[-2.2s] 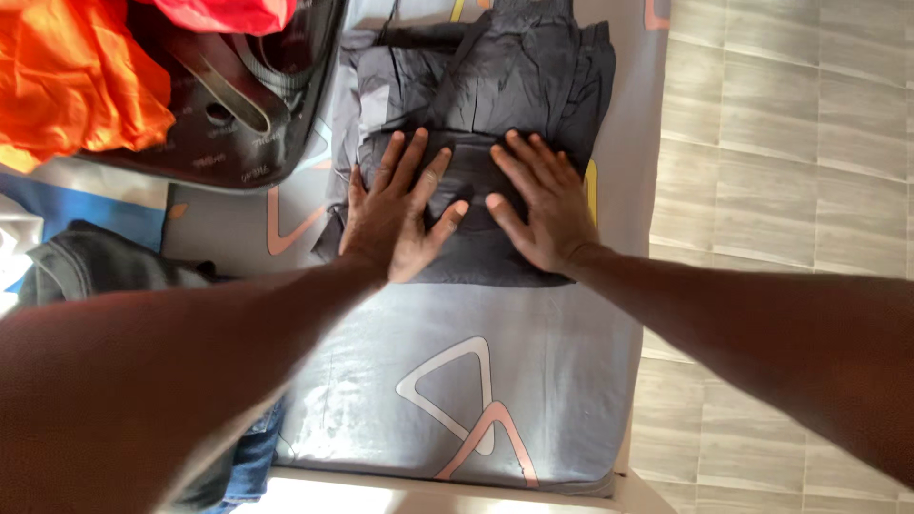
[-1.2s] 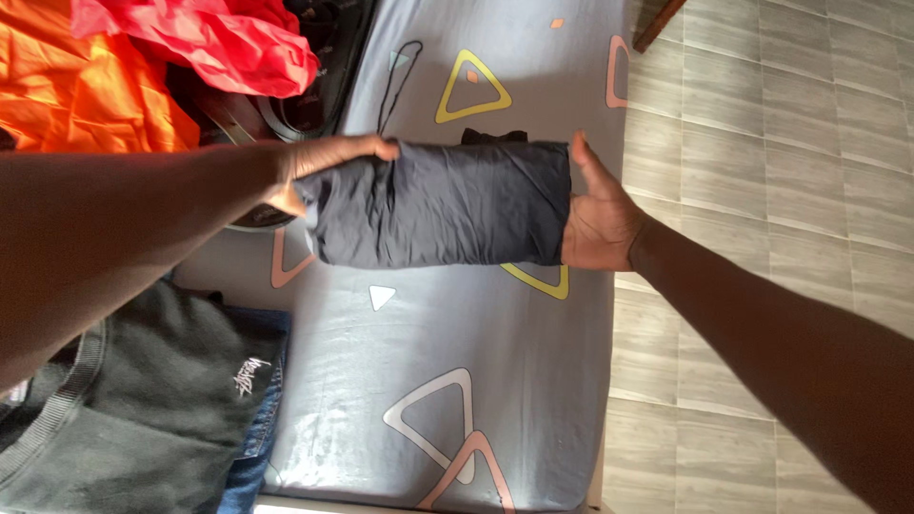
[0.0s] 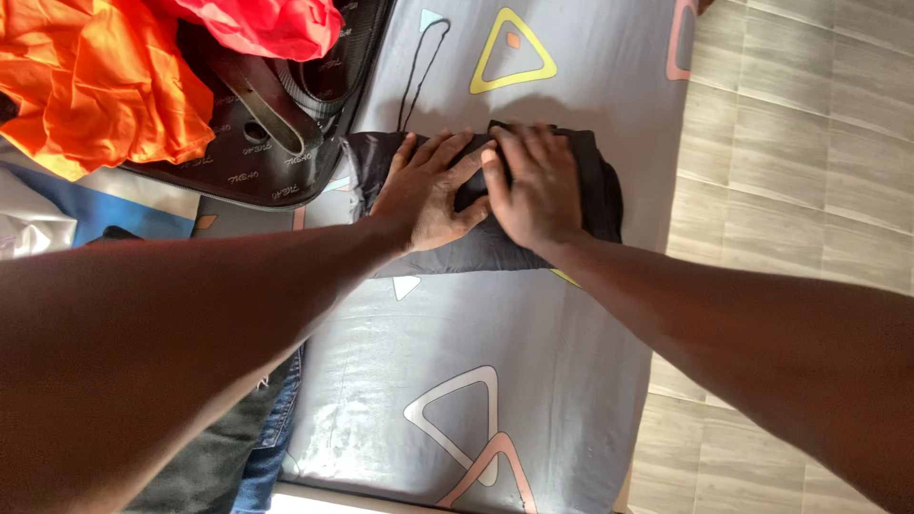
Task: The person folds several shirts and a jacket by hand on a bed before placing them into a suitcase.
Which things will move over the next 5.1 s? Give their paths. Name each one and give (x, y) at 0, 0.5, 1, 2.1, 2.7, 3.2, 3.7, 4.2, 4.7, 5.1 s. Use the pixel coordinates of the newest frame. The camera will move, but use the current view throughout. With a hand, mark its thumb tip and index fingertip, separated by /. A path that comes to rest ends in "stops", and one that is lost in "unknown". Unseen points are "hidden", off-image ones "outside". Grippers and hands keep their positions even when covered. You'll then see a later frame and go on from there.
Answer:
dark grey jacket: (483, 203) (494, 191) (494, 202) (5, 384) outside outside (358, 351) (419, 328) (432, 319) (454, 334)
left hand: (486, 199)/(482, 142) (516, 153)/(474, 104) (520, 206)/(483, 154) unknown
right hand: (489, 158)/(487, 130) (549, 126)/(561, 116) (568, 204)/(659, 232) outside outside outside outside (367, 420)/(493, 500) (391, 321)/(467, 283) (391, 316)/(470, 292)

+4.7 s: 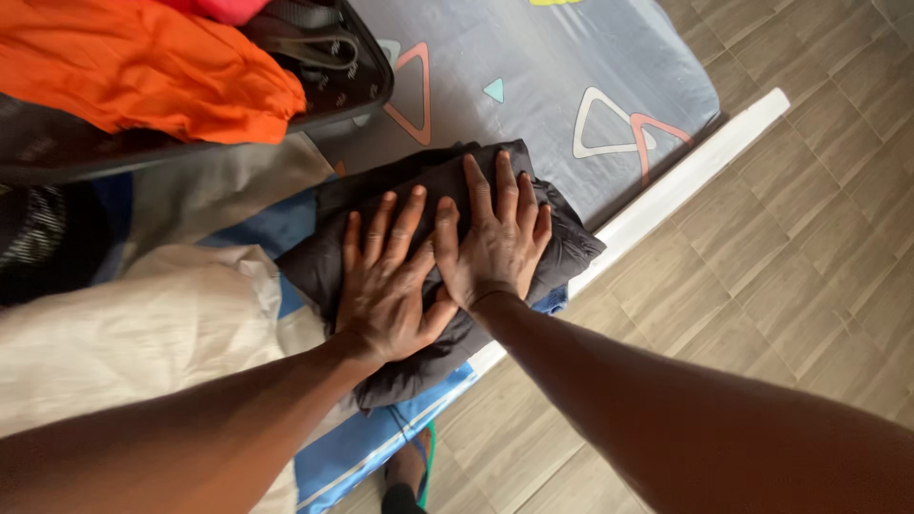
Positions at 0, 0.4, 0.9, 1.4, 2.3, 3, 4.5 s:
dark grey jacket: (446, 271) (468, 271) (482, 264) stops
white cloth with yellow flowers: (136, 350) (136, 350) (136, 350) (225, 347) (123, 380) outside hidden
left hand: (455, 296)/(443, 211) (450, 298)/(434, 221) outside outside outside unknown
right hand: (446, 209)/(474, 160) (441, 215)/(477, 172) (139, 285)/(196, 243) outside unknown

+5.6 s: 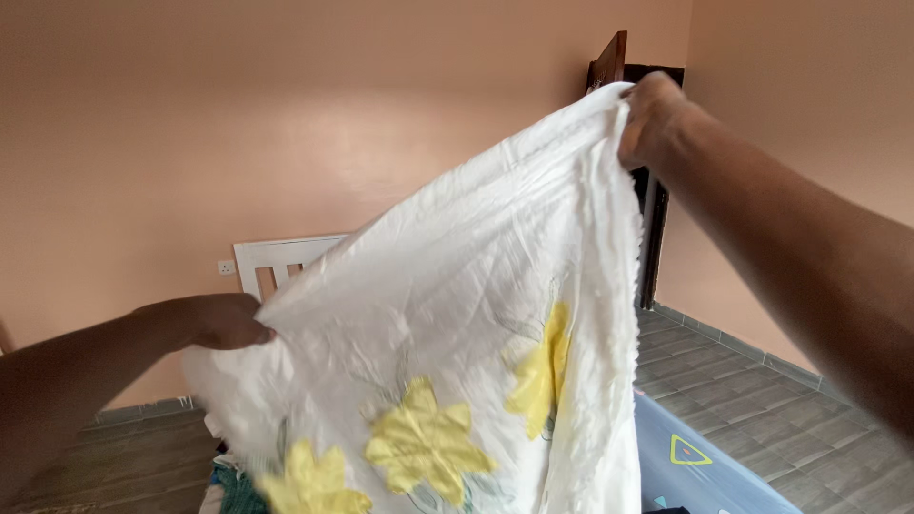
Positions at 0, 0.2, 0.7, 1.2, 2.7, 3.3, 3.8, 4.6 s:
white cloth with yellow flowers: (464, 343) (463, 339) (470, 369) (576, 313) (846, 401) (649, 268) (706, 410) (726, 407)
left hand: (281, 336)/(261, 328) (238, 274)/(233, 291) (292, 101)/(313, 124) (591, 86)/(623, 102) (746, 235)/(738, 245) (703, 205)/(684, 197) (803, 498)/(791, 499) outside
right hand: (609, 87)/(576, 105) (609, 95)/(572, 115) (612, 191)/(587, 204) (618, 77)/(605, 99) outside (727, 221)/(738, 200) (875, 500)/(842, 481) (858, 481)/(863, 492)

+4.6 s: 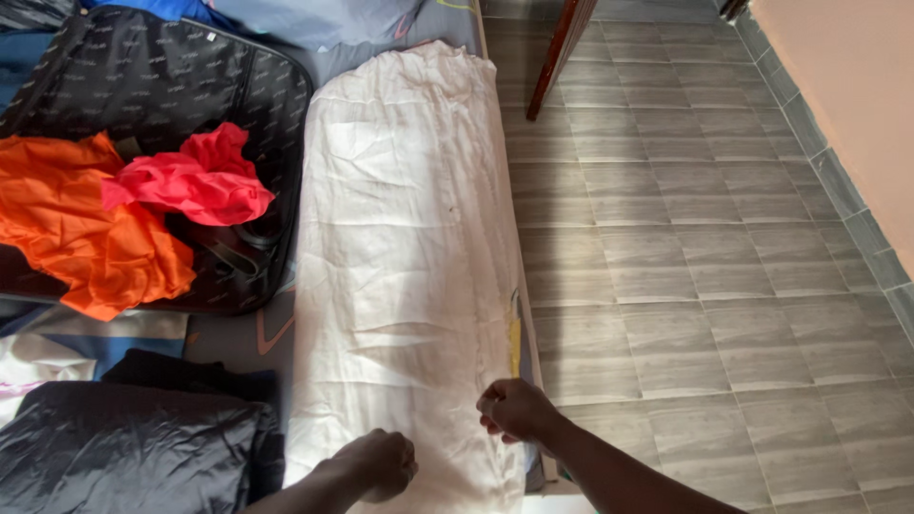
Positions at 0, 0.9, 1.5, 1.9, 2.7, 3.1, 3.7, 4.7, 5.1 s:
white cloth with yellow flowers: (407, 278) (407, 278) (407, 278) (407, 278) (382, 238) (393, 263) (393, 300) (384, 298) (397, 308)
left hand: (417, 467)/(408, 473) (575, 305)/(567, 321) (496, 224)/(492, 242) (432, 154)/(448, 165) (410, 169)/(429, 169) (462, 165)/(471, 164) (406, 123)/(399, 138) (423, 139)/(378, 147) (439, 148)/(412, 165)
right hand: (482, 402)/(484, 409) (564, 209)/(560, 220) (494, 130)/(495, 139) (440, 107)/(445, 115) (403, 72)/(416, 81) (452, 107)/(454, 97) (364, 110)/(328, 121) (377, 70)/(345, 72) (399, 115)/(385, 124)

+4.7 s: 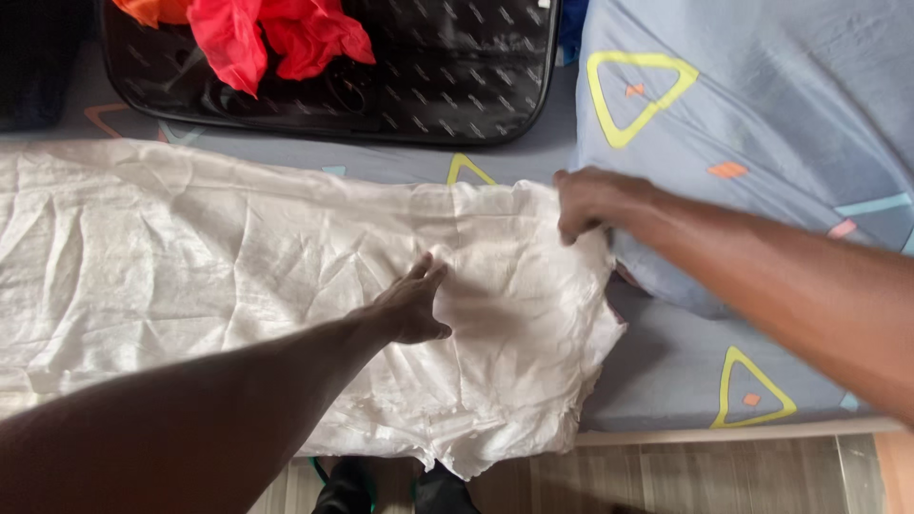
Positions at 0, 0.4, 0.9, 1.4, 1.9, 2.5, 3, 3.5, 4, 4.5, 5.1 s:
white cloth with yellow flowers: (286, 293) (305, 305) (305, 305) (295, 265) (291, 248) (201, 271) (316, 250) (334, 254) (330, 254) (235, 276) (316, 269)
left hand: (437, 339)/(432, 264) (385, 377)/(367, 330) (42, 404)/(47, 402) outside outside outside outside/(9, 401) (4, 404)/(23, 408) outside outside (57, 415)/(77, 415)
right hand: (568, 241)/(570, 186) (518, 286)/(511, 263) (220, 234)/(236, 227) outside outside outside (1, 128)/(40, 171) (100, 183)/(83, 172) outside/(15, 234) outside (97, 175)/(120, 161)

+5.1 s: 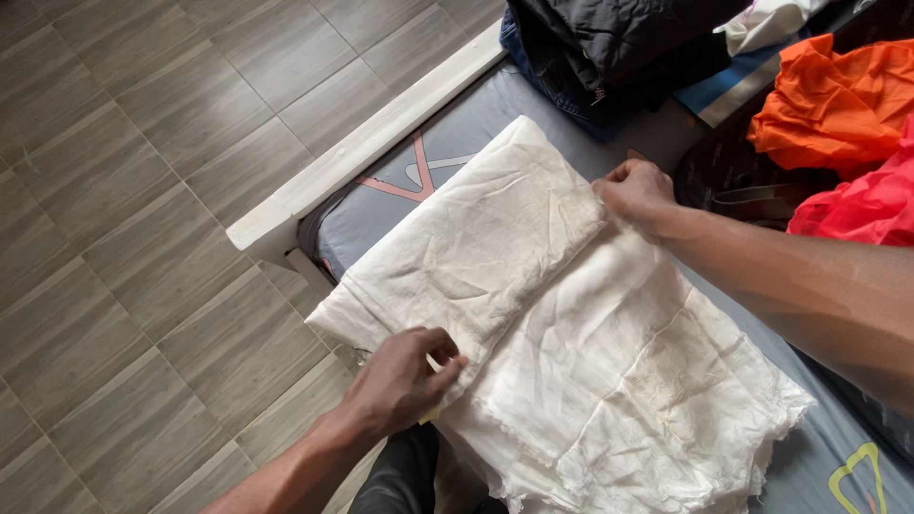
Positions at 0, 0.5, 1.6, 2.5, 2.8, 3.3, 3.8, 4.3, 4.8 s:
white cloth with yellow flowers: (557, 328) (569, 334) (520, 309) (569, 334) (561, 354) (570, 402) (596, 353) (373, 82) outside
left hand: (462, 376)/(451, 368) (401, 320)/(360, 293) (487, 387)/(457, 383) (480, 408)/(484, 373) outside/(555, 490) (583, 322)/(529, 336) (611, 250)/(572, 263) outside outside
right hand: (592, 190)/(605, 188) (529, 168)/(535, 138) (589, 196)/(599, 222) (602, 150)/(602, 159) (724, 248)/(698, 248) (678, 389)/(632, 382) (712, 280)/(666, 265) outside outside

